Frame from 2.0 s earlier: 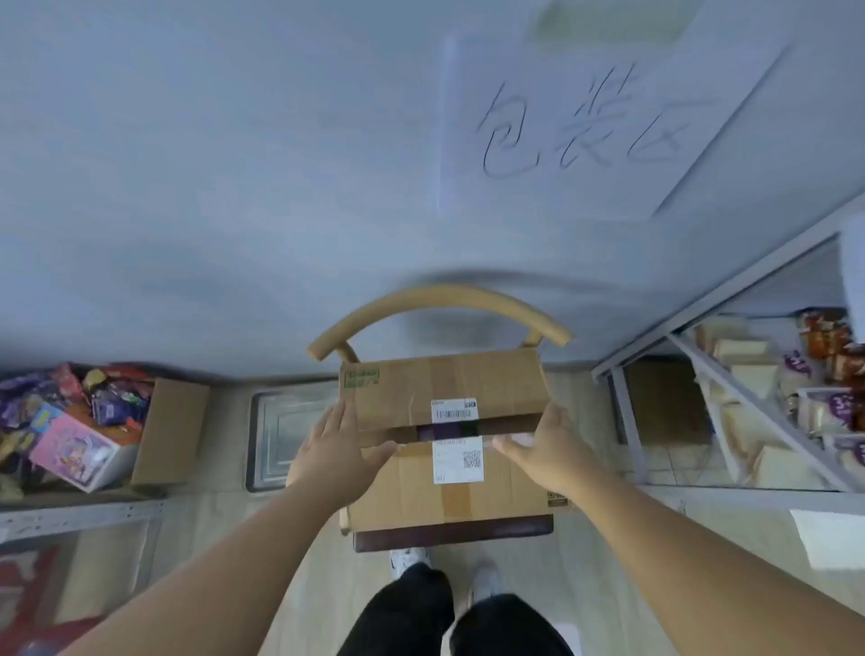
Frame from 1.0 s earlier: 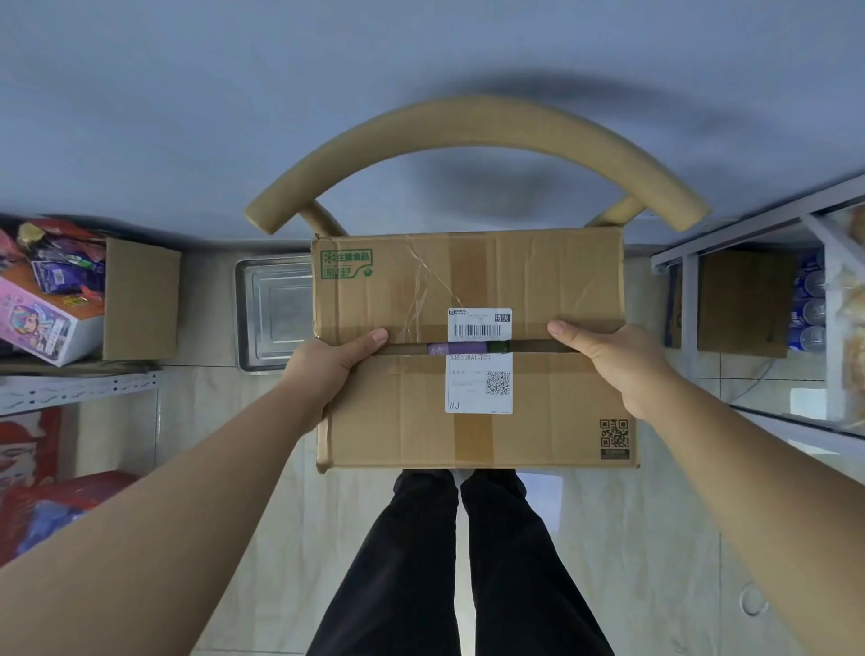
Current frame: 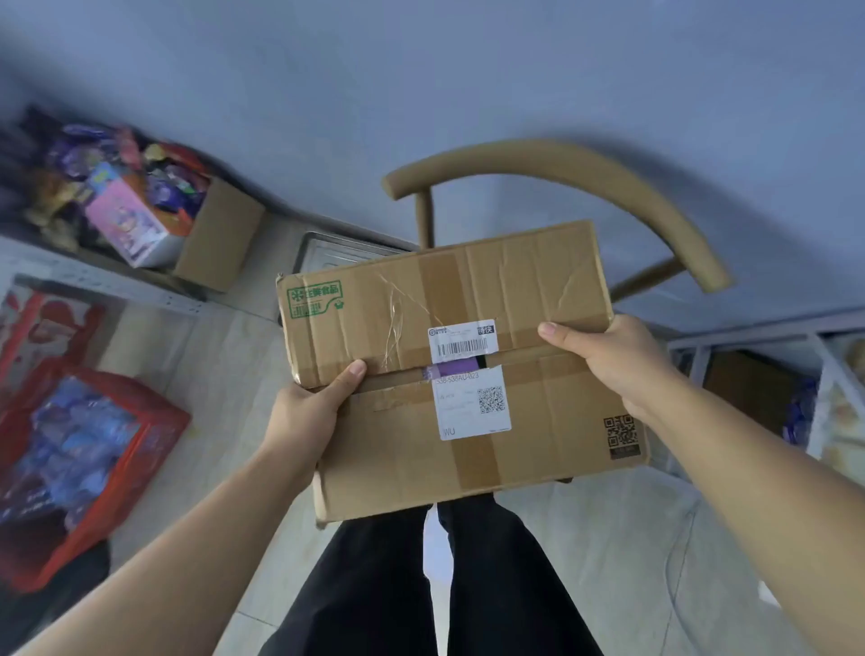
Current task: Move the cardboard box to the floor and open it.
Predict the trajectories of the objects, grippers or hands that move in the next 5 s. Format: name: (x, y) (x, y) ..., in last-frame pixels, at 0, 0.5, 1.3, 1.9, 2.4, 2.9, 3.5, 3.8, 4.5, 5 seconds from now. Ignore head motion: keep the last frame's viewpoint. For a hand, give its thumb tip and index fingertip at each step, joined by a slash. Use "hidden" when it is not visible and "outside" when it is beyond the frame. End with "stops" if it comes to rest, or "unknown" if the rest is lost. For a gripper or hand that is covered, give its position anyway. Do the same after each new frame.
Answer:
brown cardboard box: (457, 372) (63, 512) hidden hidden hidden outside outside outside outside outside
left hand: (360, 360)/(351, 379) outside unknown
right hand: (539, 326)/(548, 332) (97, 368)/(213, 314) unknown

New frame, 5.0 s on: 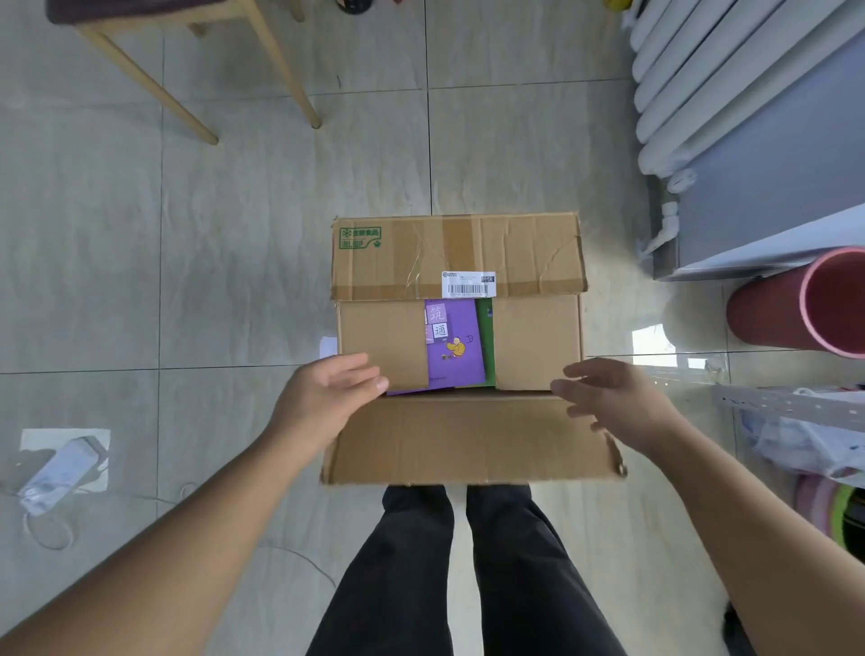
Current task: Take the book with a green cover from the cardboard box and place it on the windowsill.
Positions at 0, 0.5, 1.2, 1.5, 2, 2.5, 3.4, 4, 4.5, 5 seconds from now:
brown cardboard box: (462, 346) (461, 346) (462, 314) stops
book stack with green cover: (487, 344) (487, 344) (487, 344) (487, 344) (487, 344) (487, 344) (487, 344) (509, 312) stops
book stack with purple cover: (454, 344) (454, 344) (454, 344) (454, 344) (454, 344) (454, 344) (408, 309) stops
left hand: (385, 379)/(370, 353) (481, 405)/(459, 363) (464, 343)/(411, 299) (398, 338)/(355, 307) (412, 337)/(384, 327) (414, 343)/(399, 324) (395, 327)/(380, 324) (395, 321)/(384, 316) (469, 351)/(450, 304) (454, 366)/(456, 317)
right hand: (551, 383)/(561, 372) (479, 357)/(481, 328) (465, 203)/(494, 166) (481, 239)/(486, 206) (452, 328)/(454, 317) (554, 356)/(593, 331) (438, 356)/(442, 354) (530, 317)/(534, 320) (519, 310)/(538, 320) (507, 307)/(530, 313)

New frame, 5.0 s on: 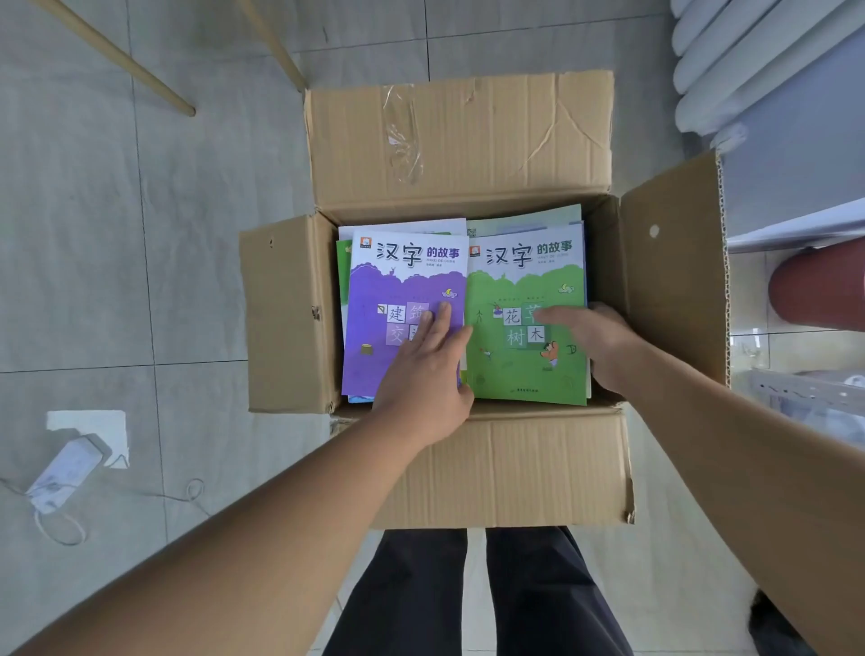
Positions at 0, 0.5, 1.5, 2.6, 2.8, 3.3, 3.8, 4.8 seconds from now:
book stack with green cover: (527, 315) (543, 319) (601, 361) hidden hidden hidden hidden hidden
left hand: (463, 379)/(464, 319) (488, 366)/(462, 320) (546, 306)/(535, 297) unknown
right hand: (525, 309)/(551, 309) (541, 323)/(544, 304) (586, 367)/(584, 312) unknown

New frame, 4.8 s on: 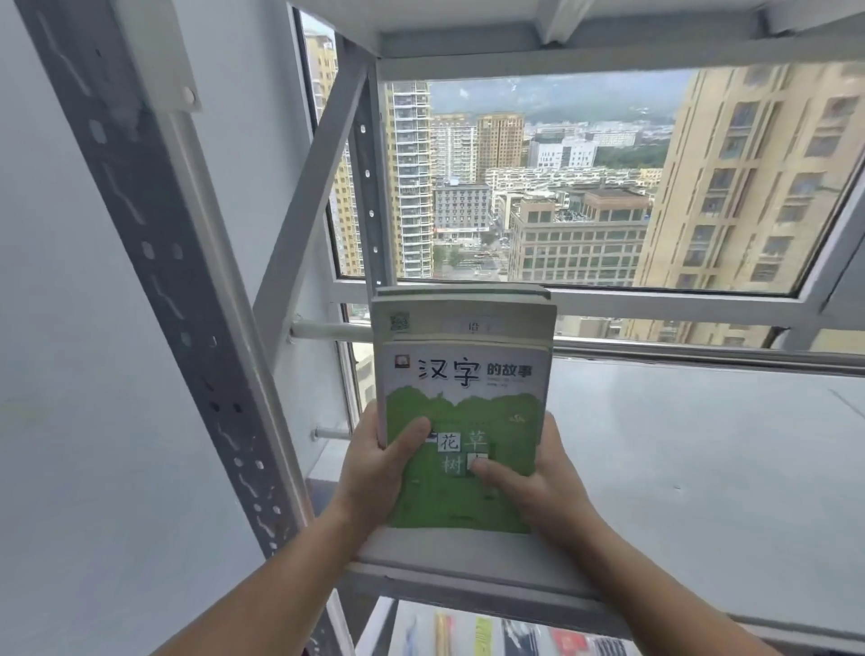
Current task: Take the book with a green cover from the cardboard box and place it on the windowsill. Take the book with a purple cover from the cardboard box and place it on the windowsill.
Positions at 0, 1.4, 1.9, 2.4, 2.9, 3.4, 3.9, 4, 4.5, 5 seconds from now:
book stack with green cover: (462, 422) (457, 442) (460, 450) stops
left hand: (436, 416)/(424, 397) (439, 533)/(409, 460) outside unknown
right hand: (472, 462)/(502, 413) (484, 523)/(492, 451) outside unknown

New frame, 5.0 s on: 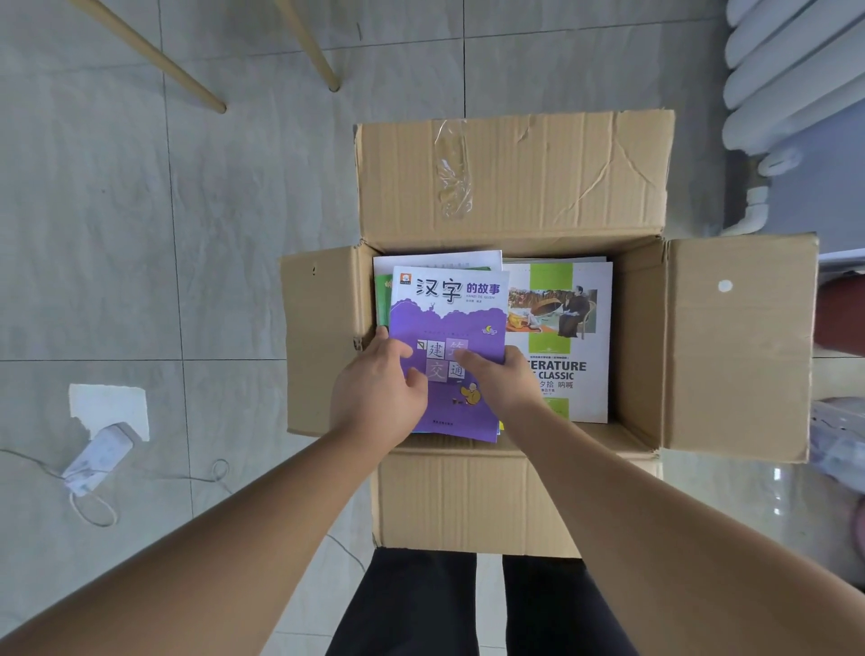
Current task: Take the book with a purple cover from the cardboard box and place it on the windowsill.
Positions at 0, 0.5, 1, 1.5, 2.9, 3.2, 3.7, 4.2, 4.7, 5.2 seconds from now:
book stack with purple cover: (445, 352) (445, 348) (445, 355) (533, 368) hidden hidden hidden hidden hidden hidden
left hand: (408, 368)/(404, 352) (399, 370)/(399, 355) (403, 355)/(398, 346) (503, 328)/(503, 327) unknown
right hand: (458, 350)/(472, 358) (452, 336)/(476, 348) (450, 345)/(466, 330) (549, 369)/(531, 336) unknown

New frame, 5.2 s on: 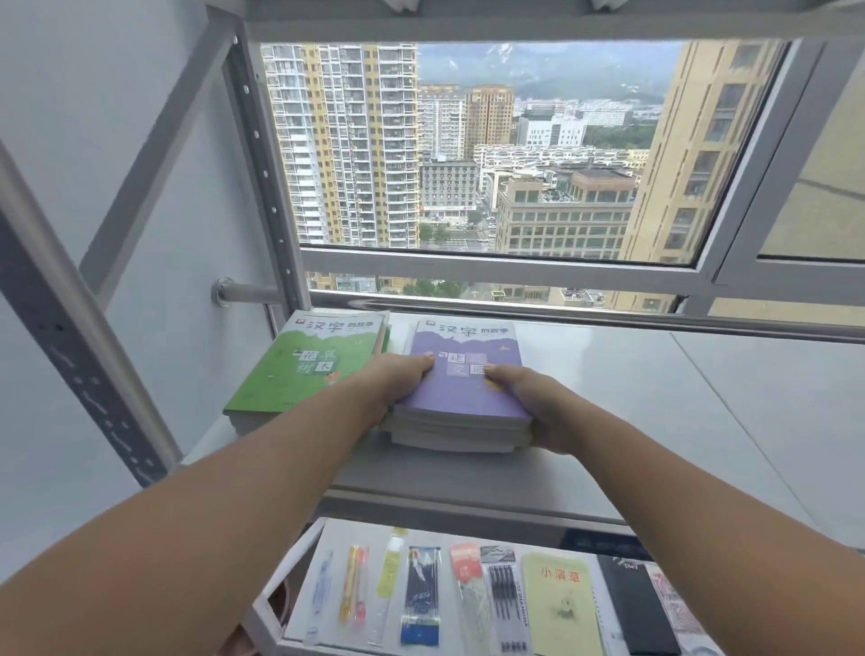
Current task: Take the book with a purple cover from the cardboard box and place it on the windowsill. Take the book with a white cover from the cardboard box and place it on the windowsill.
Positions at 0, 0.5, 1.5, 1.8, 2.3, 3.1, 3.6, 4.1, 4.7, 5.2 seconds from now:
book stack with purple cover: (461, 375) (445, 381) (420, 462) hidden hidden hidden hidden hidden hidden hidden
left hand: (434, 355)/(424, 380) (406, 351)/(401, 360) outside outside unknown
right hand: (482, 371)/(475, 382) (479, 371)/(521, 368) outside/(158, 638) outside outside outside outside outside outside outside

